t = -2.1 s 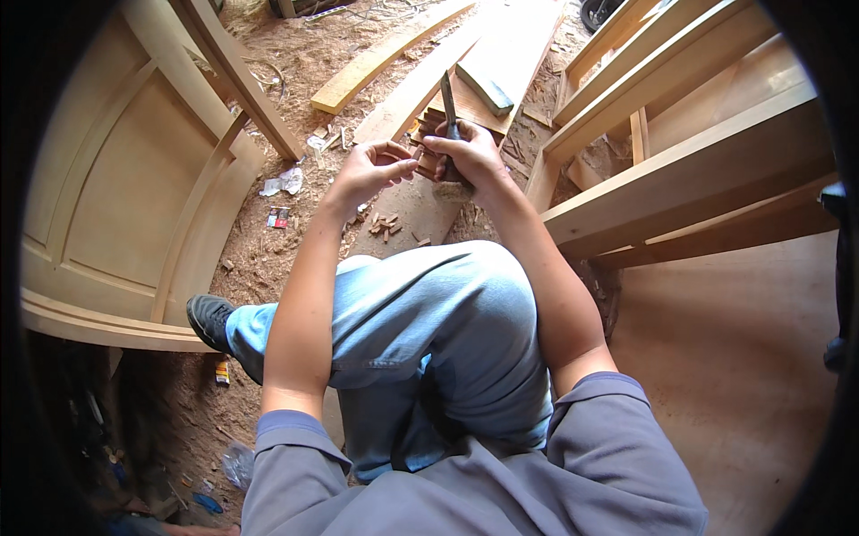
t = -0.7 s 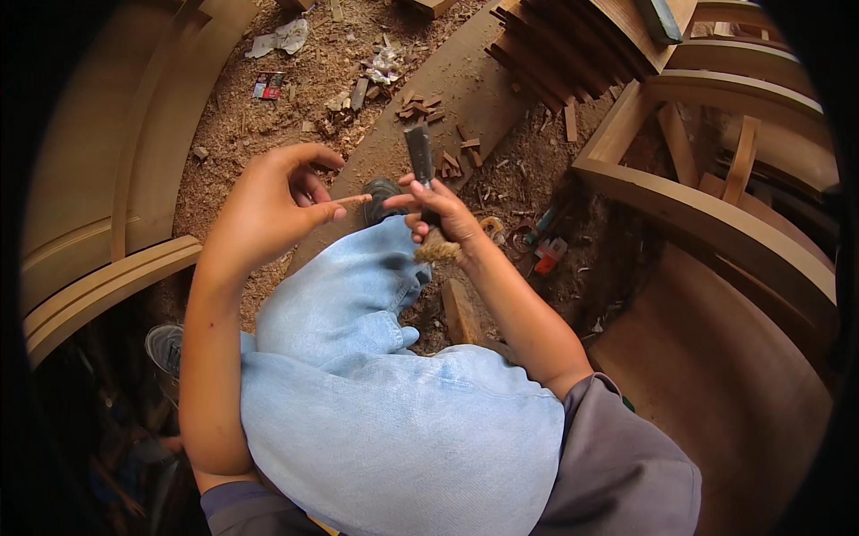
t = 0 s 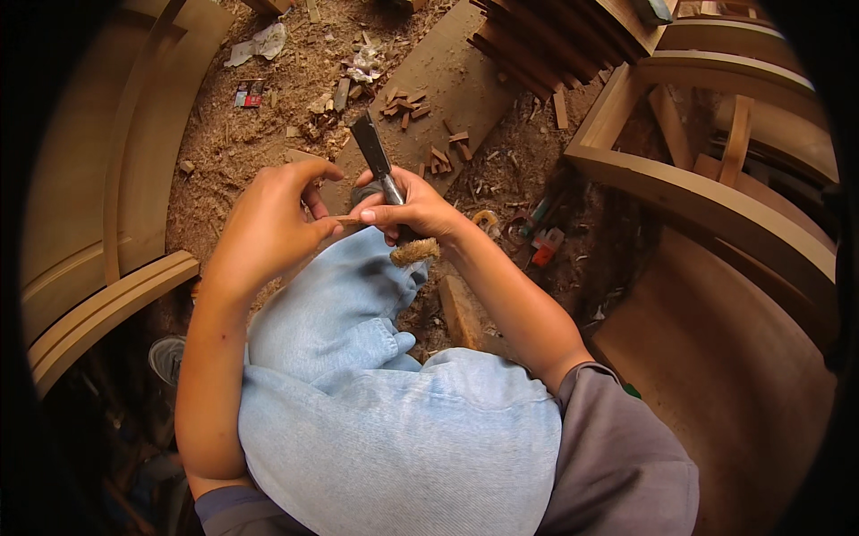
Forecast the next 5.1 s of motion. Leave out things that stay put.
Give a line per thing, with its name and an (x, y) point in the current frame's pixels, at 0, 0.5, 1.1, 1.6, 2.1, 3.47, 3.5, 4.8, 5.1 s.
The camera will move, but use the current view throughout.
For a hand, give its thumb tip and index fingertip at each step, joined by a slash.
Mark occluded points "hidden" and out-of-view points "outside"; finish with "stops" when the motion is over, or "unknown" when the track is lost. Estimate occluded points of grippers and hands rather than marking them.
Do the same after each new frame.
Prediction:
metal chisel with frayed wooden handle: (389, 186) (462, 174) (464, 162) (470, 155) (465, 160) (470, 37) (461, 41) (396, 59) (447, 34)
thin wooden peg: hidden hidden hidden hidden hidden (262, 27) (257, 30) (283, 32) (294, 34)
left hand: (332, 224)/(340, 180) (333, 218)/(324, 148) (342, 232)/(330, 160) (317, 234)/(307, 172) (316, 236)/(305, 174) (283, 20)/(299, 19) (281, 24)/(295, 22) (289, 43)/(300, 28) (334, 38)/(337, 22)
right hand: (363, 215)/(365, 182) (425, 177)/(446, 171) (445, 163)/(461, 158) (455, 167)/(473, 147) (451, 172)/(463, 164) (462, 70)/outside (459, 77)/outside (385, 101)/(353, 31) (457, 19)/outside

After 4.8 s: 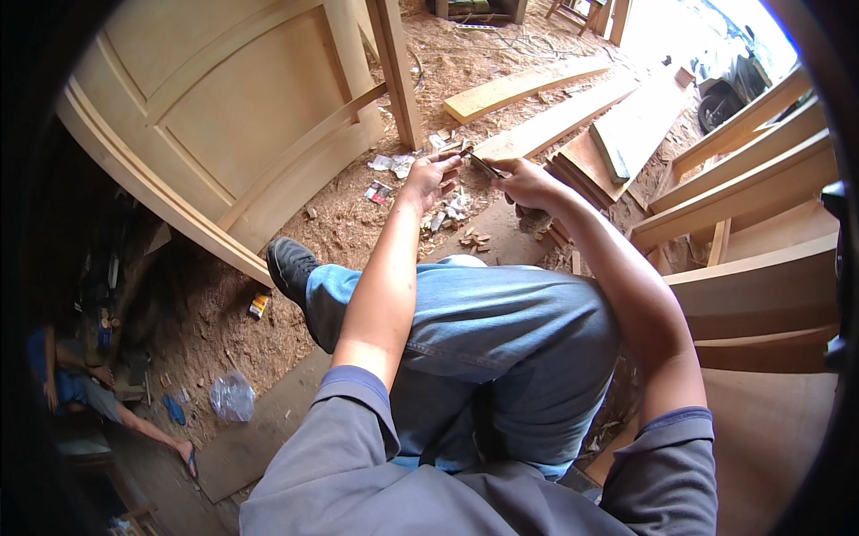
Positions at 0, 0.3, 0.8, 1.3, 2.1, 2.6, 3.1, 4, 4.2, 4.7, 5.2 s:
metal chisel with frayed wooden handle: (497, 174) (512, 172) (507, 170) (502, 177) (493, 171) (487, 170) (486, 168) (484, 164) (484, 163) (481, 165) (562, 120)
thin wooden peg: (455, 154) (460, 157) (465, 160) (460, 160) (452, 148) (446, 148) (444, 148) (445, 145) (442, 145) (439, 147) (458, 154)
left hand: (457, 159)/(460, 157) (475, 165)/(474, 160) (474, 161)/(476, 162) (467, 165)/(469, 163) (460, 152)/(461, 149) (457, 150)/(456, 148) (456, 149)/(452, 144) (454, 144)/(454, 141) (445, 141)/(450, 139) (446, 145)/(450, 144) (463, 157)/(464, 158)
right hand: (492, 183)/(485, 163) (516, 165)/(510, 146) (507, 180)/(494, 162) (499, 182)/(490, 166) (498, 184)/(486, 158) (485, 182)/(477, 157) (485, 180)/(479, 155) (482, 174)/(474, 148) (482, 174)/(472, 150) (476, 174)/(469, 154) (544, 134)/(546, 119)

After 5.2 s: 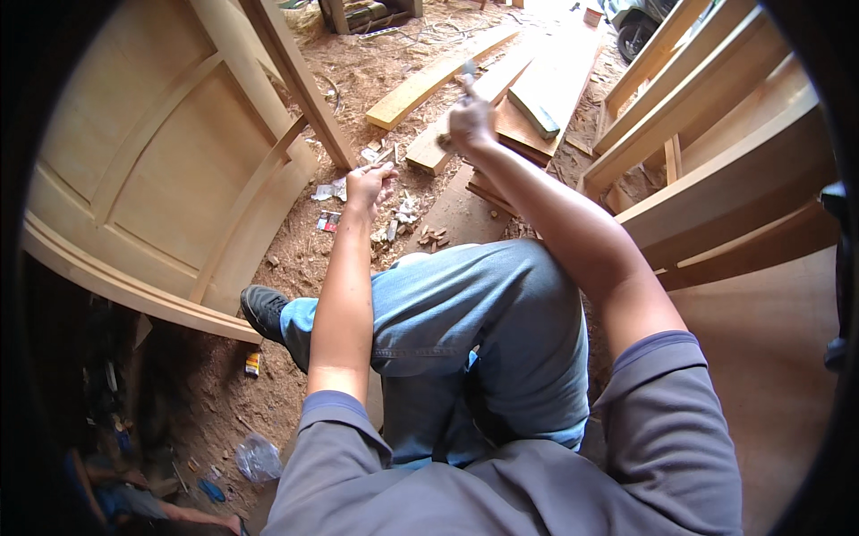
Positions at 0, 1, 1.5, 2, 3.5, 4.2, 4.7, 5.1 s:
metal chisel with frayed wooden handle: (466, 94) (409, 161) (420, 159) (419, 174) (429, 131) (417, 156) (413, 173) (459, 149)
thin wooden peg: (383, 161) (363, 157) (379, 158) (379, 167) (369, 166) (371, 156) (378, 157) (391, 161)
left hand: (388, 161)/(389, 162) (371, 156)/(373, 155) (376, 158)/(380, 160) (384, 168)/(388, 167) (374, 168)/(379, 166) (366, 164)/(376, 163) (380, 165)/(377, 166) (390, 167)/(392, 166)
right hand: (451, 114)/(452, 99) (421, 151)/(412, 142) (419, 168)/(410, 152) (418, 187)/(408, 170) (423, 136)/(418, 118) (419, 168)/(411, 151) (416, 186)/(405, 170) (449, 157)/(449, 147)

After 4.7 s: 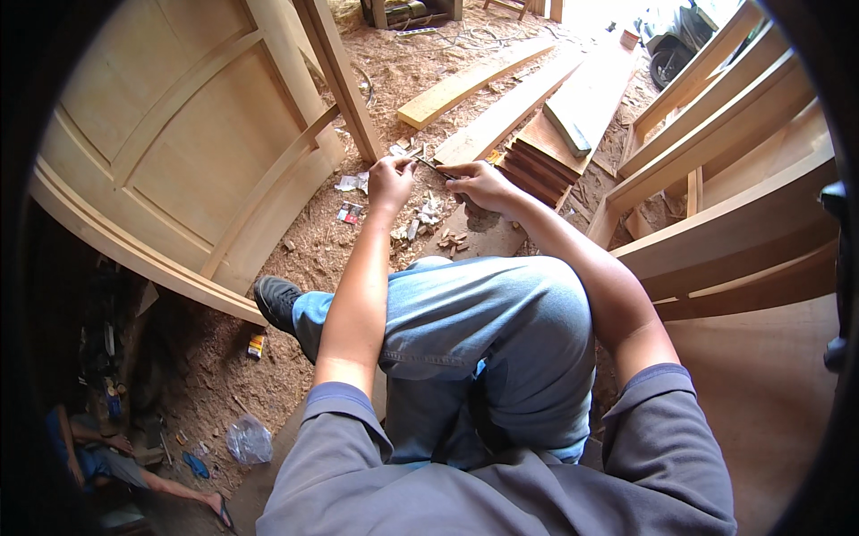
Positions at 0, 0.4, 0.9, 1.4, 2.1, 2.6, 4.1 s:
metal chisel with frayed wooden handle: (447, 176) (494, 158) (472, 133) (483, 169) (455, 169) stops
thin wooden peg: (412, 155) (425, 161) (410, 153) (437, 151) (422, 157) stops
left hand: (413, 163)/(410, 164) (424, 167)/(426, 166) (414, 154)/(409, 154) (439, 155)/(435, 154) (426, 158)/(423, 157) stops
right hand: (449, 189)/(440, 172) (484, 164)/(484, 154) (467, 143)/(462, 128) (484, 172)/(477, 166) (454, 177)/(447, 164) (452, 178)/(445, 164) (459, 173)/(443, 164)

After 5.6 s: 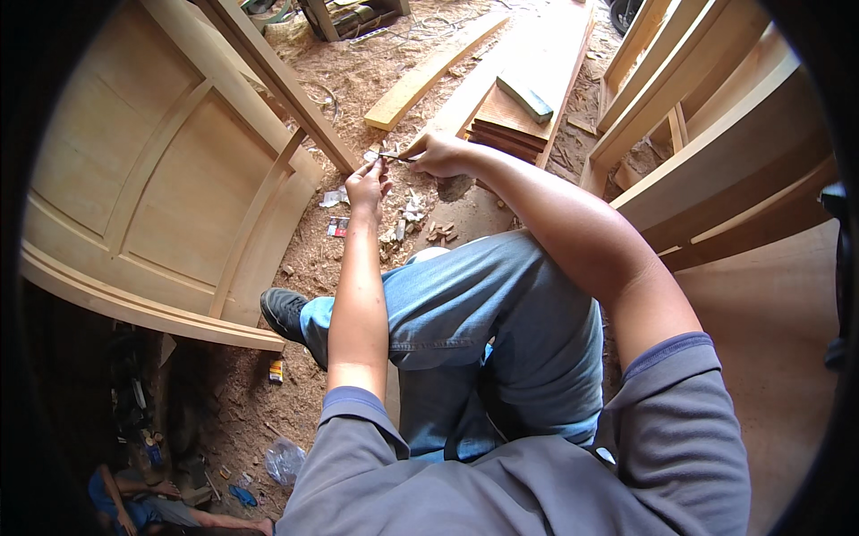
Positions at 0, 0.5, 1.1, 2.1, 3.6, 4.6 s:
metal chisel with frayed wooden handle: (407, 158) (447, 102) (403, 163) (405, 161) (480, 101) (437, 128)
thin wooden peg: (377, 161) (395, 161) (375, 164) (376, 163) (384, 161) (375, 163)
right hand: (419, 167)/(402, 162) (439, 120)/(435, 112) (412, 170)/(400, 169) (413, 166)/(406, 164) (461, 111)/(464, 105) (439, 138)/(435, 137)

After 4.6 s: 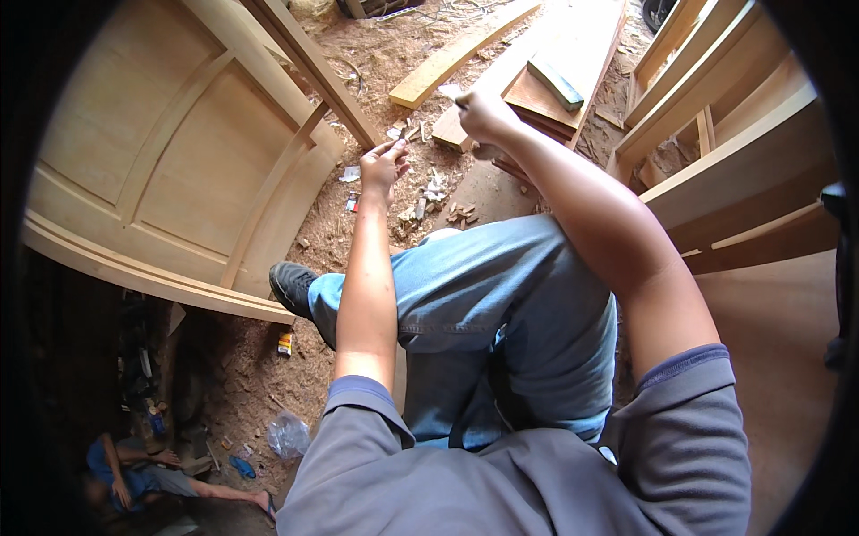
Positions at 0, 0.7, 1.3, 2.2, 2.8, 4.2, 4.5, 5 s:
metal chisel with frayed wooden handle: (464, 107) (471, 121) (463, 124) (468, 116) (466, 125) stops
thin wooden peg: (399, 139) (394, 142) (429, 142) (450, 135) (452, 143) (453, 146) (452, 143) hidden
left hand: (400, 142)/(404, 143) (399, 147)/(399, 144) (432, 140)/(433, 140) (449, 138)/(450, 137) (452, 146)/(451, 139) stops
right hand: (467, 117)/(462, 117) (475, 131)/(478, 126) (472, 138)/(456, 123) (470, 133)/(474, 133) (470, 141)/(474, 141) (472, 144)/(477, 140) (474, 143)/(477, 138) (453, 147)/(469, 138)

